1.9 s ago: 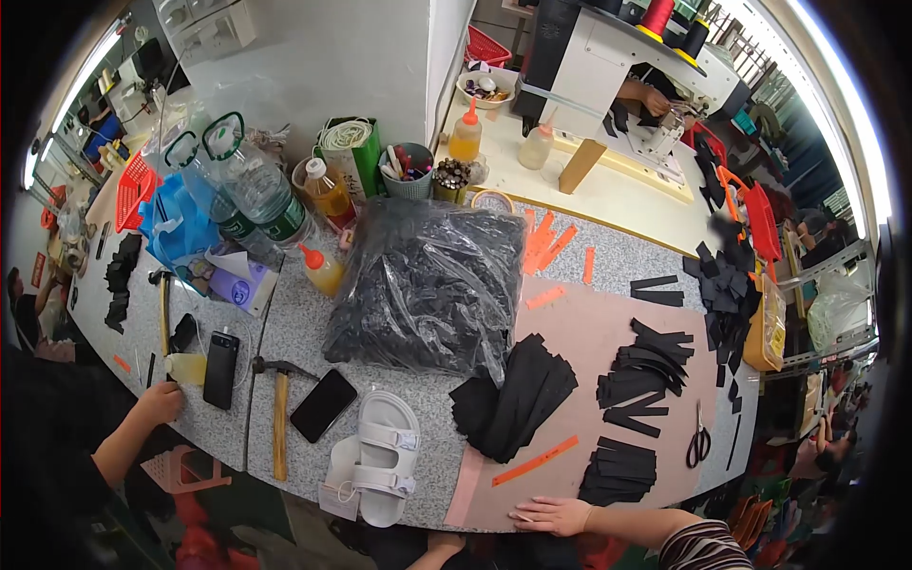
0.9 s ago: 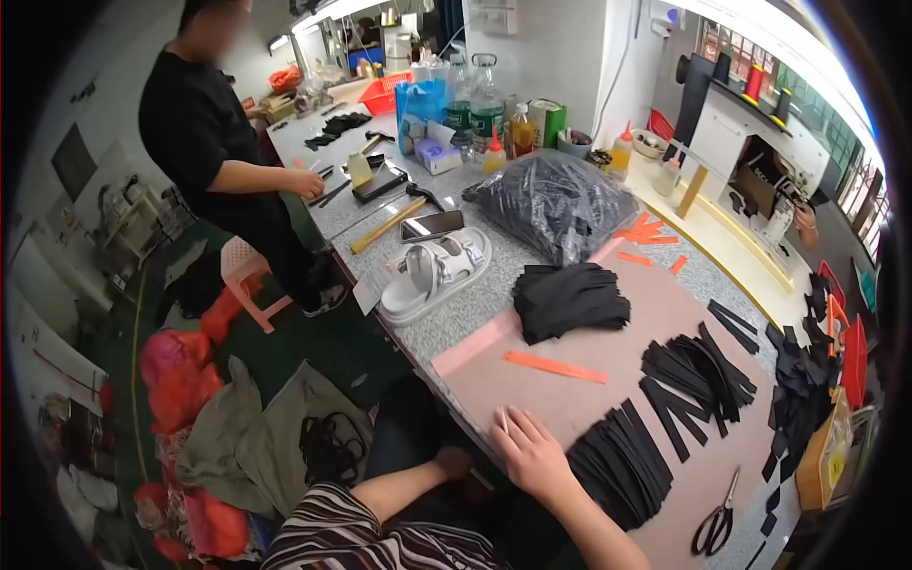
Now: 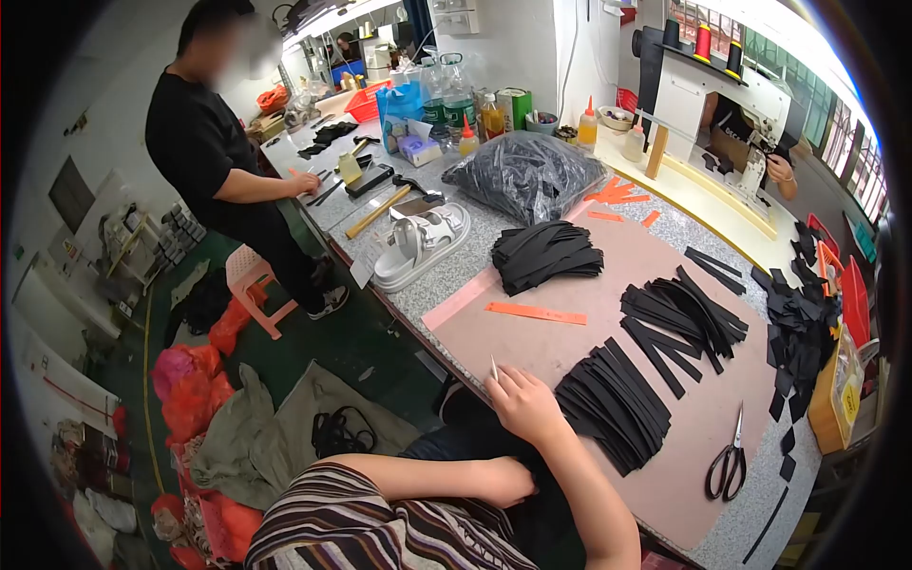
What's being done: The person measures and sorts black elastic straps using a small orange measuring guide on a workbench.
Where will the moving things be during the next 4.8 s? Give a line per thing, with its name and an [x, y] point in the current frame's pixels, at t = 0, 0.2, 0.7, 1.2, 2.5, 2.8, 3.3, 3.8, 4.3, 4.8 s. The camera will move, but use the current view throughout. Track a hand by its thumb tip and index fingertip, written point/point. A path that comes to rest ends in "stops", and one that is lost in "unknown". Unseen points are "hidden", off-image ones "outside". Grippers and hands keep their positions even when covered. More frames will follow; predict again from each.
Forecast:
orange measuring guide: [536, 312] [536, 312] [549, 314] [541, 312] [547, 339] stops
thin white marking pen: [496, 372] [495, 370] [613, 427] [639, 377] hidden hidden hidden hidden hidden hidden
black elastic strap: hidden hidden hidden [327, 224] [327, 224] [324, 239] [361, 259] [369, 272] [366, 265] [317, 218]
left hand: [518, 501]/[525, 494] [506, 486]/[518, 478] [537, 310]/[537, 298] [534, 312]/[536, 308] [412, 252]/[414, 249] [313, 222]/[319, 227] [351, 241]/[360, 231] [365, 252]/[373, 233] [367, 253]/[376, 239] [321, 211]/[324, 211]
right hand: [495, 395]/[493, 381] [497, 396]/[492, 378] [594, 439]/[597, 426] [617, 393]/[629, 379] [713, 393]/[710, 386] [717, 395]/[714, 390] [716, 396]/[713, 392] [715, 397]/[712, 393] [715, 397]/[713, 393] [697, 388]/[702, 380]

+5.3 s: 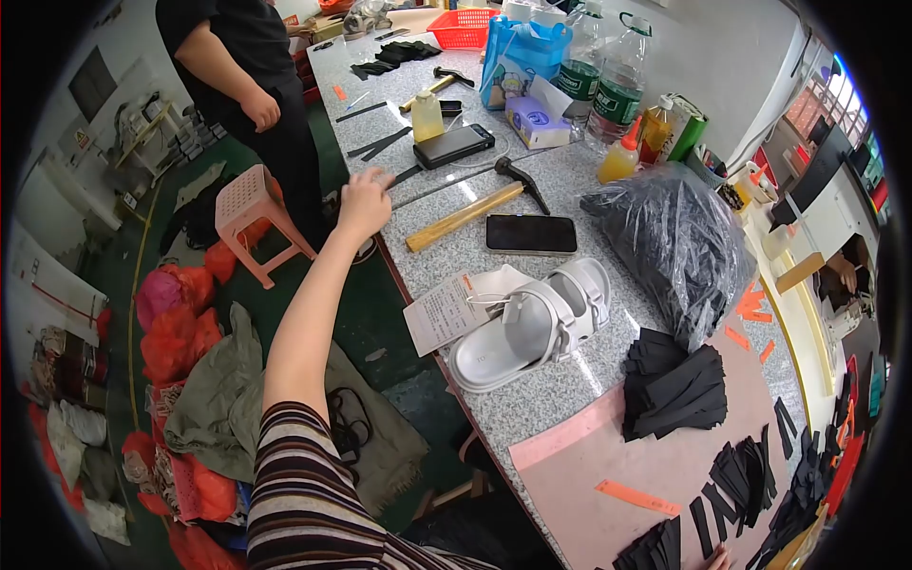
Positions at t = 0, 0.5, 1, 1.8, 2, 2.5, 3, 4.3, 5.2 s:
orange measuring guide: [638, 497] [638, 497] [644, 497] [696, 535] [693, 532] [693, 534] [728, 502] [694, 535] [732, 498]
thin white marking pen: hidden hidden [719, 561] outside outside [718, 565] [721, 563] outside [725, 538]
black elastic strap: [701, 526] [701, 526] [701, 526] [701, 526] [701, 526] [701, 526] [701, 526] hidden [714, 544]
left hand: [384, 194]/[390, 178] [385, 187]/[388, 164] [628, 518]/[644, 503] [703, 551]/[715, 545] [701, 546]/[714, 540] [701, 547]/[712, 543] [732, 521]/[742, 516] [701, 551]/[713, 544] [737, 515]/[750, 511]
right hand: [715, 554]/[723, 548] [719, 555]/[720, 547] [719, 559]/[718, 552] outside outside [721, 559]/[717, 558] [717, 562]/[719, 560] outside [704, 547]/[711, 547]

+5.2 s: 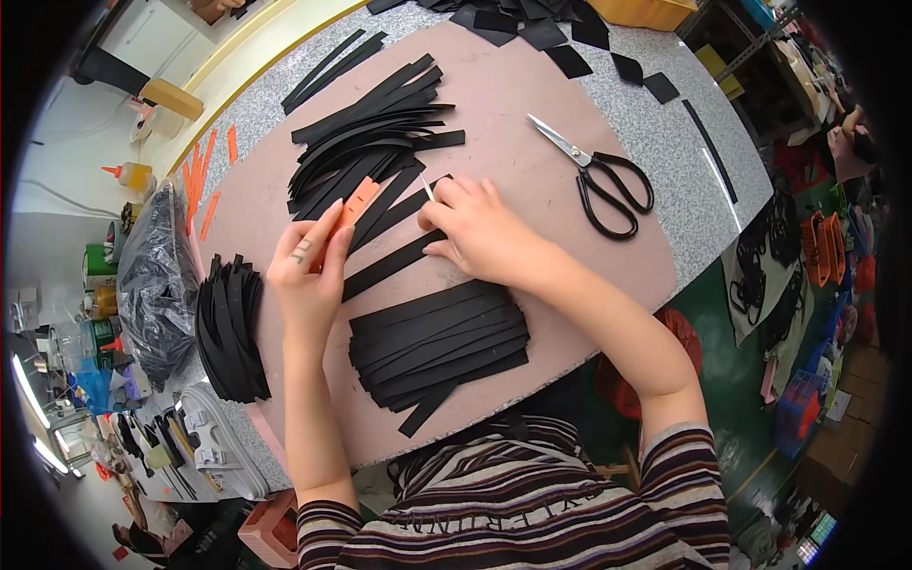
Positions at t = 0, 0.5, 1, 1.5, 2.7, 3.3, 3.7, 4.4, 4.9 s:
orange measuring guide: [346, 217] [348, 219] [427, 242] [423, 245] [319, 223] [390, 193] [388, 193] [441, 244] [431, 248]
thin white marking pen: [430, 195] [486, 241] [476, 208] [454, 200] [408, 230] [425, 136] [403, 147] [498, 217] [467, 228]
black elastic strap: [396, 261] [425, 289] stops
black elastic strap: [399, 211] [399, 211] [399, 211] [399, 211] [395, 252] [417, 247] [417, 247] hidden hidden
left hand: [346, 229]/[341, 202] [347, 235]/[340, 207] [432, 252]/[434, 227] [431, 252]/[434, 230] [324, 235]/[317, 209] [398, 196]/[395, 178] [397, 196]/[395, 177] [439, 259]/[448, 236] [430, 256]/[441, 235]
right hand: [432, 242]/[435, 229] [473, 262]/[472, 249] [457, 206]/[465, 210] [435, 210]/[445, 212] [427, 255]/[408, 228] [404, 147]/[414, 156] [385, 161]/[401, 166] [484, 214]/[485, 223] [449, 231]/[458, 234]

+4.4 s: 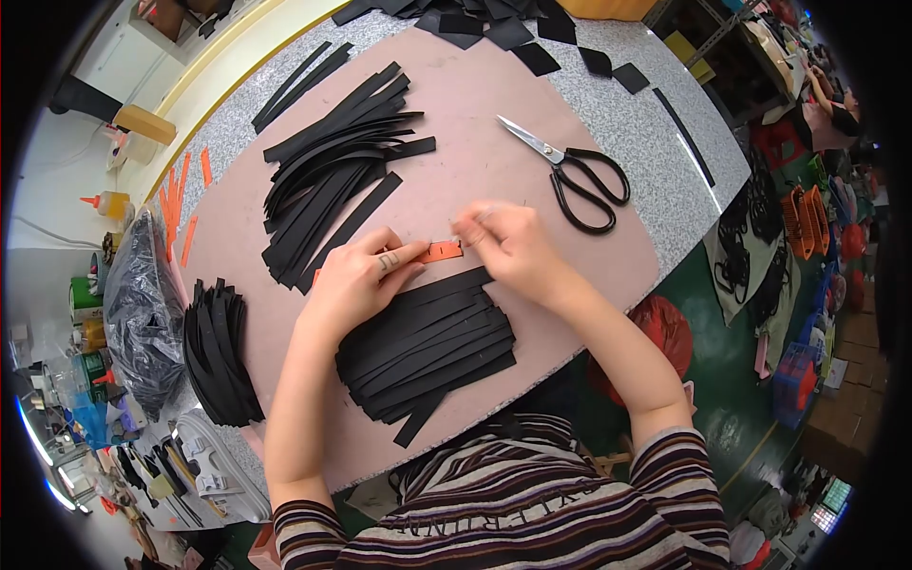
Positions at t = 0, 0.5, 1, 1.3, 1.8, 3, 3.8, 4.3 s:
orange measuring guide: [419, 254] [409, 258] [245, 261] [266, 245] [294, 247] [409, 253] [417, 254] [331, 239]
thin white marking pen: [473, 222] [443, 236] [391, 319] [358, 210] [407, 239] [496, 165] [445, 215] [408, 221]
black elastic strap: [352, 225] [352, 225] [352, 225] [341, 246] [377, 284] [433, 289] hidden hidden
left hand: [418, 268]/[425, 244] [409, 266]/[418, 244] [250, 269]/[241, 246] [262, 264]/[252, 239] [296, 261]/[284, 234] [409, 269]/[404, 241] [427, 260]/[430, 238] [331, 252]/[322, 226]
right hand: [459, 220]/[461, 229] [425, 241]/[435, 243] [410, 325]/[393, 314] [389, 235]/[376, 227] [421, 263]/[415, 250] [475, 167]/[460, 158] [434, 224]/[436, 225] [425, 263]/[428, 253]

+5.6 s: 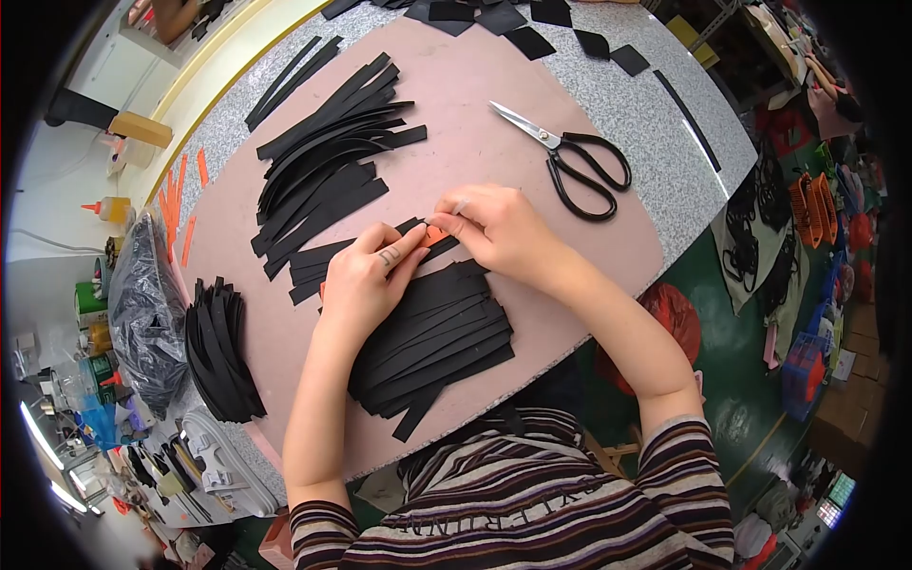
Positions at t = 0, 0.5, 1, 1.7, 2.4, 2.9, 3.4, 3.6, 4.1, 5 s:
orange measuring guide: [416, 242] [353, 221] [321, 218] [321, 276] [417, 249] [402, 244] [302, 229] [366, 245] [410, 258] [321, 317]
thin white marking pen: [456, 211] [418, 215] [393, 227] [392, 265] [472, 221] [446, 218] [398, 245] [437, 257] [460, 223] [380, 265]
left hand: [420, 251]/[423, 228] [362, 227]/[358, 202] [326, 235]/[319, 208] [308, 291]/[309, 269] [419, 260]/[422, 233] [395, 247]/[398, 224] [304, 241]/[296, 218] [365, 254]/[363, 228] [420, 267]/[424, 242] [316, 328]/[309, 299]
right hand: [436, 220]/[443, 216] [427, 245]/[428, 239] [419, 258]/[414, 252] [427, 303]/[421, 290] [456, 222]/[457, 222] [435, 234]/[439, 231] [432, 281]/[424, 272] [464, 280]/[444, 269] [439, 231]/[446, 232] [416, 302]/[412, 292]

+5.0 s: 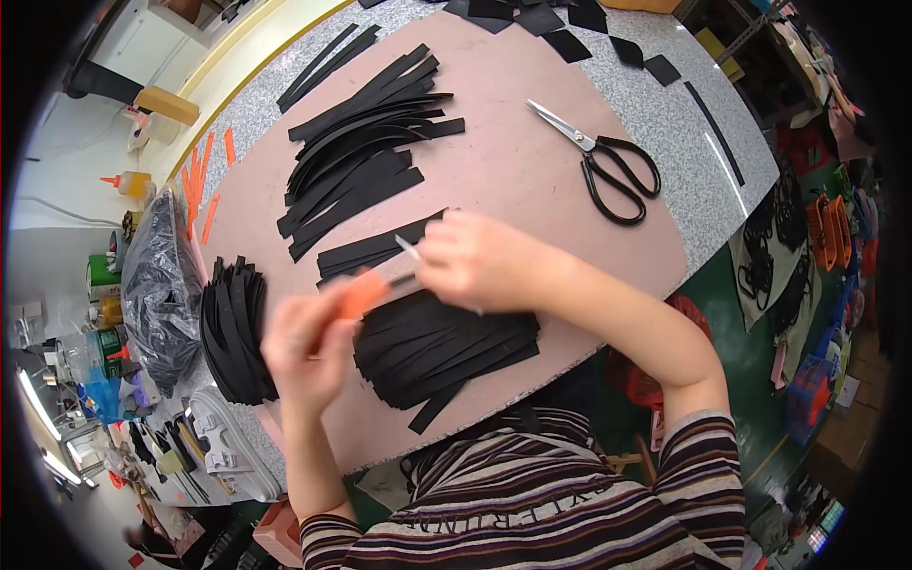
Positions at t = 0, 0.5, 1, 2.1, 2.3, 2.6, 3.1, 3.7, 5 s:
orange measuring guide: [351, 301] [421, 231] [410, 236] [420, 226] [418, 230] [408, 234] [338, 206] [378, 230] [433, 256]
thin white marking pen: [413, 252] [513, 196] [444, 206] [496, 194] [461, 196] [435, 200] [405, 204] [453, 262] [474, 220]
black elastic strap: hidden hidden hidden hidden hidden hidden [375, 258] [426, 258] hidden
left hand: [344, 311]/[341, 281] [426, 242]/[427, 217] [429, 242]/[430, 221] [426, 238]/[427, 215] [426, 239]/[428, 218] [426, 239]/[428, 218] [338, 217]/[331, 190] [387, 249]/[381, 213] [443, 254]/[446, 232]
right hand: [447, 293]/[444, 281] [507, 193]/[499, 186] [429, 211]/[440, 215] [489, 194]/[483, 188] [445, 202]/[455, 206] [425, 206]/[434, 210] [416, 237]/[424, 229] [474, 289]/[471, 284] [456, 231]/[467, 231]

